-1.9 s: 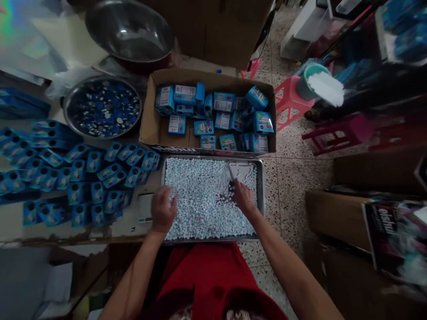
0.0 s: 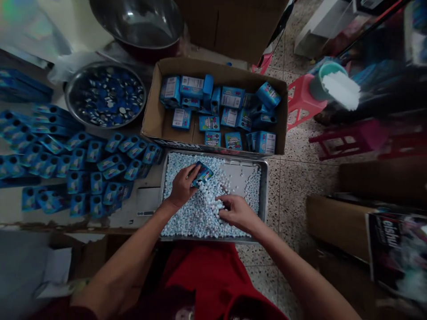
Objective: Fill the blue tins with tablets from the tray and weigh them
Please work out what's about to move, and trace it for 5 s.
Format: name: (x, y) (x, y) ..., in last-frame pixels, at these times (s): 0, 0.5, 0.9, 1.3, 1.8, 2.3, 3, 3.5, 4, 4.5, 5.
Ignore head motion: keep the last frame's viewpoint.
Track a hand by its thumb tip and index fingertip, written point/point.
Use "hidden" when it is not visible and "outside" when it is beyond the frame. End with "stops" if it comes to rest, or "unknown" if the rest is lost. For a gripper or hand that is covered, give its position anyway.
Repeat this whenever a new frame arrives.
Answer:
narrow metal scoop: (215, 197) (207, 198) (208, 195) (236, 199) (221, 198) (219, 197) (216, 205) (234, 186) (227, 195) (220, 202) (216, 207)
blue tin: (202, 174) (197, 174) (200, 177) (189, 183) (213, 179) (198, 180) (198, 187) (201, 184) (208, 180) (196, 189) (194, 194)
left hand: (198, 184)/(200, 166) (198, 186)/(201, 166) (195, 181)/(210, 177) (189, 183)/(190, 176) (213, 183)/(207, 176) (192, 182)/(197, 175) (192, 187)/(199, 182) (204, 188)/(199, 181) (205, 182)/(204, 174) (191, 190)/(198, 182) (192, 196)/(196, 188)
right hand: (223, 213)/(213, 205) (215, 208)/(209, 206) (219, 203)/(213, 201) (241, 217)/(238, 207) (219, 205)/(217, 195) (231, 213)/(222, 202) (229, 218)/(219, 213) (240, 202)/(239, 193) (232, 212)/(227, 201) (234, 215)/(224, 209) (232, 218)/(223, 217)

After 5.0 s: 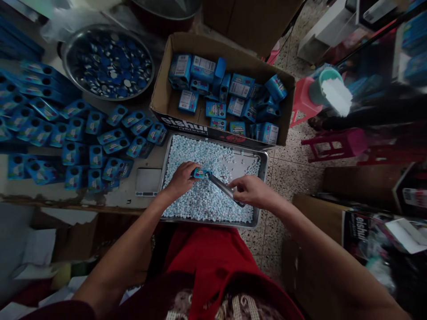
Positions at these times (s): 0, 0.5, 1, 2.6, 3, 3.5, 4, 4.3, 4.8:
narrow metal scoop: (222, 186) (244, 176) (241, 168) (232, 190) (221, 182) (210, 180) (236, 181) (226, 184) (223, 181)
blue tin: (200, 173) (163, 185) (101, 183) stops
blue tin: (188, 101) (188, 101) (188, 101) hidden (199, 161) (198, 174) (194, 168) (201, 170) (199, 161)
left hand: (196, 177)/(200, 170) (163, 191)/(154, 186) (130, 193)/(104, 202) unknown
right hand: (237, 196)/(228, 196) (245, 189)/(244, 183) (244, 179)/(244, 175) (238, 205)/(231, 193) (238, 201)/(226, 190) (222, 188)/(217, 189) (243, 196)/(239, 190) (229, 195)/(227, 189) (227, 193)/(225, 186)

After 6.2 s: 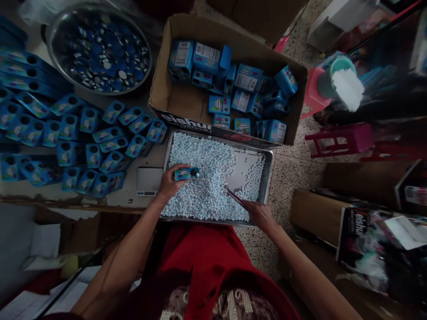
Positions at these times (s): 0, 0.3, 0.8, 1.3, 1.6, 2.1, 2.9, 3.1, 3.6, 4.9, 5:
narrow metal scoop: (212, 178) (209, 176) (212, 180) (215, 189) (215, 189) (222, 183) (250, 174) (239, 162) (227, 167) (208, 188) (209, 188)
blue tin: (185, 173) (175, 177) (182, 171) (194, 177) (196, 178) (206, 175) (199, 170) (199, 167) (181, 167) (189, 177) (192, 177)
left hand: (187, 179)/(189, 168) (179, 181)/(177, 170) (179, 179)/(182, 166) (185, 184)/(194, 172) (188, 184)/(197, 172) (198, 181)/(208, 171) (203, 176)/(202, 165) (204, 175)/(204, 165) (185, 172)/(182, 162) (182, 182)/(192, 172) (185, 183)/(194, 172)

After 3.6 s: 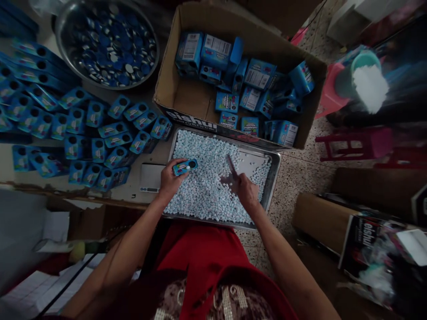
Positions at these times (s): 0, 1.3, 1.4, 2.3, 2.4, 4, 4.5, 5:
narrow metal scoop: (232, 168) (211, 191) (212, 191) (216, 189) (212, 190) (231, 181) (239, 183) (246, 186)
blue tin: (105, 179) (105, 179) (105, 179) (105, 179) (105, 179) (105, 179) (91, 168) (68, 151)
blue tin: (185, 166) (193, 177) (196, 177) (182, 183) (183, 184) hidden (62, 177) (62, 177)
left hand: (189, 172)/(187, 162) (185, 182)/(196, 172) (188, 183)/(198, 172) (179, 191)/(182, 180) (179, 190)/(185, 180) unknown
right hand: (238, 180)/(239, 181) (225, 199)/(223, 201) (228, 199)/(226, 202) (231, 194)/(228, 193) (228, 192)/(224, 193) (238, 187)/(239, 193) unknown

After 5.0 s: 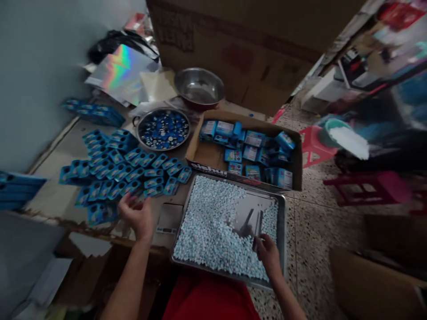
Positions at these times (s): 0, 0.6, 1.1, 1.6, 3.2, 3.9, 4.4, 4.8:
narrow metal scoop: (258, 228) (260, 226) (247, 200) (238, 211) (231, 219) (245, 224) (243, 224) (238, 219)
blue tin: (208, 129) (213, 130) (197, 197) (214, 191) (217, 203) stops
left hand: (150, 191)/(134, 186) (214, 137)/(215, 128) (200, 194)/(192, 187) (217, 198)/(212, 189) (211, 206)/(220, 199) (219, 205)/(214, 198) (223, 204)/(221, 197) (213, 206)/(219, 200)
right hand: (256, 236)/(257, 239) (259, 241)/(258, 237) (252, 210)/(253, 210) (241, 221)/(238, 213) (239, 230)/(234, 226) (250, 245)/(246, 239) (245, 241)/(240, 233) (257, 241)/(246, 233)

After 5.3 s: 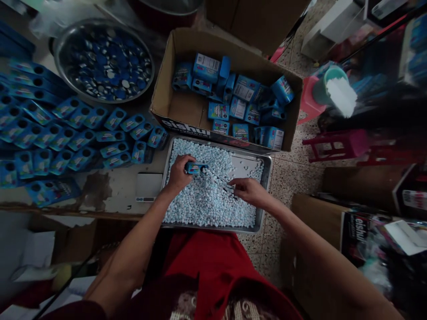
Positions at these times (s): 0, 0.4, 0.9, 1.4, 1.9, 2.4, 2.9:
narrow metal scoop: (220, 181) (219, 182) (244, 178) (230, 186) (228, 191) (231, 195) (216, 189)
blue tin: (196, 168) (198, 169) (203, 167) (211, 168) (205, 180) (204, 185) (191, 184)
left hand: (189, 172)/(195, 164) (192, 174)/(197, 165) (204, 171)/(198, 163) (210, 172)/(206, 164) (196, 184)/(204, 174) (200, 188)/(203, 179) (191, 189)/(189, 179)
right hand: (237, 192)/(228, 187) (230, 188)/(224, 188) (249, 193)/(247, 190) (237, 201)/(232, 194) (244, 201)/(235, 198) (249, 207)/(240, 205) (229, 195)/(223, 192)

